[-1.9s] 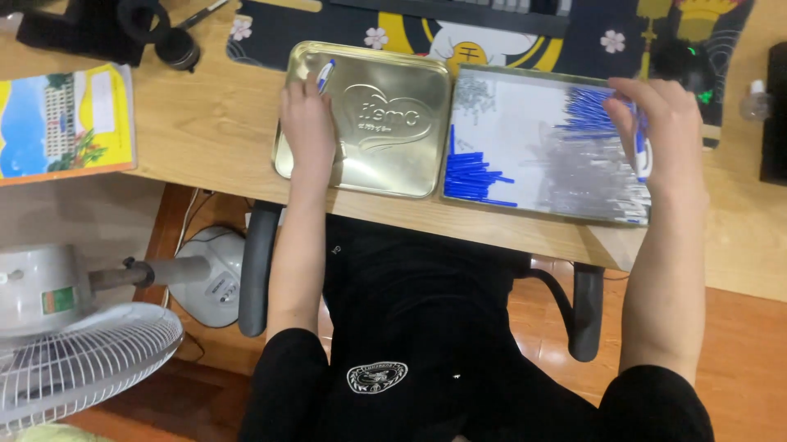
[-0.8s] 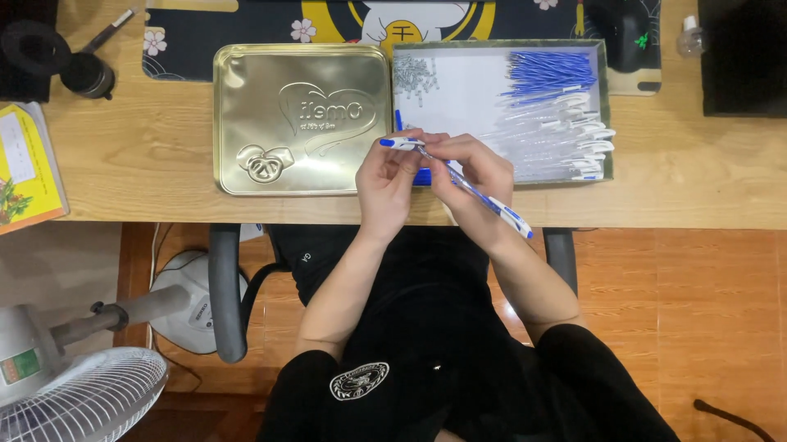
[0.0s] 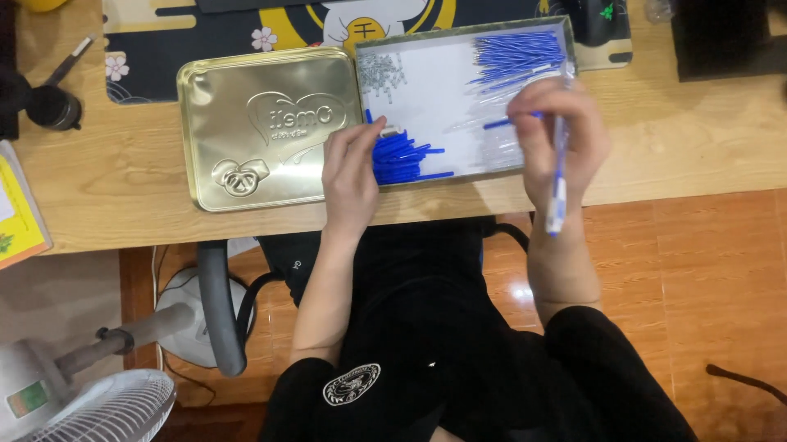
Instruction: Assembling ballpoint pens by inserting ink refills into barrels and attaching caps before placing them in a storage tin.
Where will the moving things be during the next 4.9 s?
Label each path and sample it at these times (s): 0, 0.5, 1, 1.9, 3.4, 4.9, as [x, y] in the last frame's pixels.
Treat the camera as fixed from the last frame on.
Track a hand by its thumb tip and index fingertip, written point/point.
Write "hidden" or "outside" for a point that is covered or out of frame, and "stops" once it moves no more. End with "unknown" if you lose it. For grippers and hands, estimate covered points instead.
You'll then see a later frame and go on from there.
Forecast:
clear pen barrel with white and blue clip: [386, 130] [301, 132] [433, 111] [538, 88] hidden hidden
clear pen barrel with white and blue clip: [559, 160] [437, 176] [456, 155] [569, 129] [535, 84] [341, 163]
short blue plastic tube: [504, 122] [402, 155] hidden hidden hidden hidden
thin blue ink refill: hidden hidden hidden [450, 106] [515, 46] hidden
left hand: [364, 142]/[380, 119] [306, 138]/[258, 111] [395, 141]/[399, 129] [423, 140]/[429, 131] [386, 152]/[391, 143] [347, 157]/[283, 113]
right hand: [512, 116]/[513, 114] [406, 156]/[398, 150] [415, 114]/[412, 111] [527, 107]/[520, 81] [517, 54]/[517, 50] [460, 94]/[467, 96]

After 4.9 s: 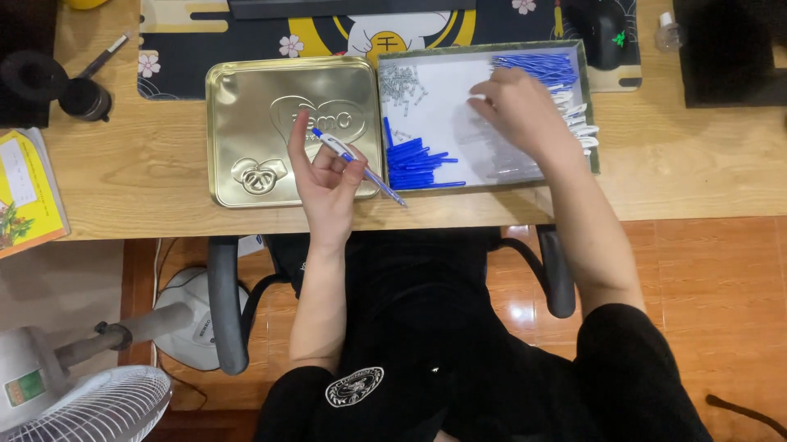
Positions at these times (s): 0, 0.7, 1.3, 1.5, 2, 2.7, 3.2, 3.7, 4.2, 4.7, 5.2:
clear pen barrel with white and blue clip: [358, 166] [358, 150] [395, 170] [386, 171] [382, 170] [389, 170] [397, 166] [401, 150] [385, 143] [351, 143] [444, 128]
thin blue ink refill: hidden [465, 81] [449, 161] [440, 172] [441, 187] [440, 191] [481, 152] [525, 76] hidden hidden hidden
short blue plastic tube: hidden hidden hidden hidden hidden hidden hidden hidden [465, 95] [419, 158] hidden
left hand: [365, 160]/[307, 116] [354, 154]/[347, 146] [402, 171]/[384, 157] [402, 172]/[385, 158] [396, 170]/[386, 156] [402, 173]/[390, 157] [402, 168]/[390, 154] [414, 152]/[409, 133] [402, 134]/[388, 142] [361, 133]/[362, 124] [418, 157]/[416, 137]
right hand: [473, 109]/[479, 111] [464, 81]/[468, 74] [442, 160]/[436, 159] [417, 172]/[415, 170] [404, 176]/[396, 174] [403, 170]/[400, 170] [443, 144]/[439, 142] [508, 82]/[502, 61] [487, 78]/[488, 88] [430, 162]/[425, 157] [439, 132]/[412, 139]

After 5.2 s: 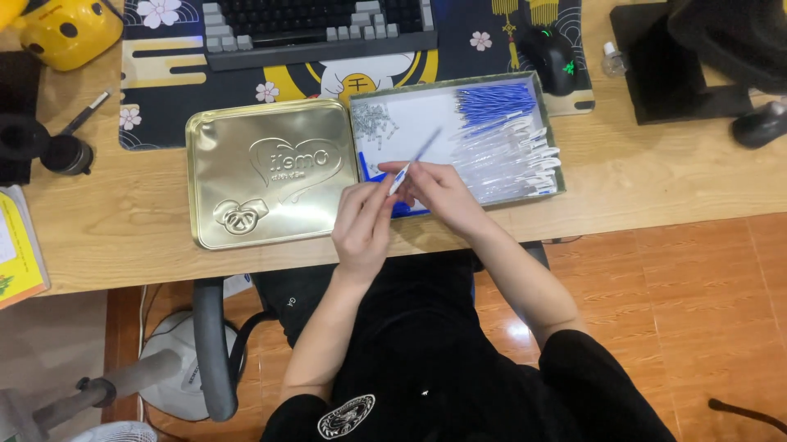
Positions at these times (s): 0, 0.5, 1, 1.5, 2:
clear pen barrel with white and blue clip: [413, 162] [422, 107] [462, 105] hidden hidden
thin blue ink refill: hidden [406, 171] [332, 155] [445, 160] [384, 141]
left hand: [391, 190]/[387, 173] [404, 194]/[404, 179] [344, 188]/[344, 176] [417, 191]/[420, 180] [374, 184]/[374, 174]
right hand: [410, 166]/[385, 173] [403, 140]/[408, 140] [462, 115]/[454, 102] [473, 135]/[463, 127] [416, 122]/[405, 111]

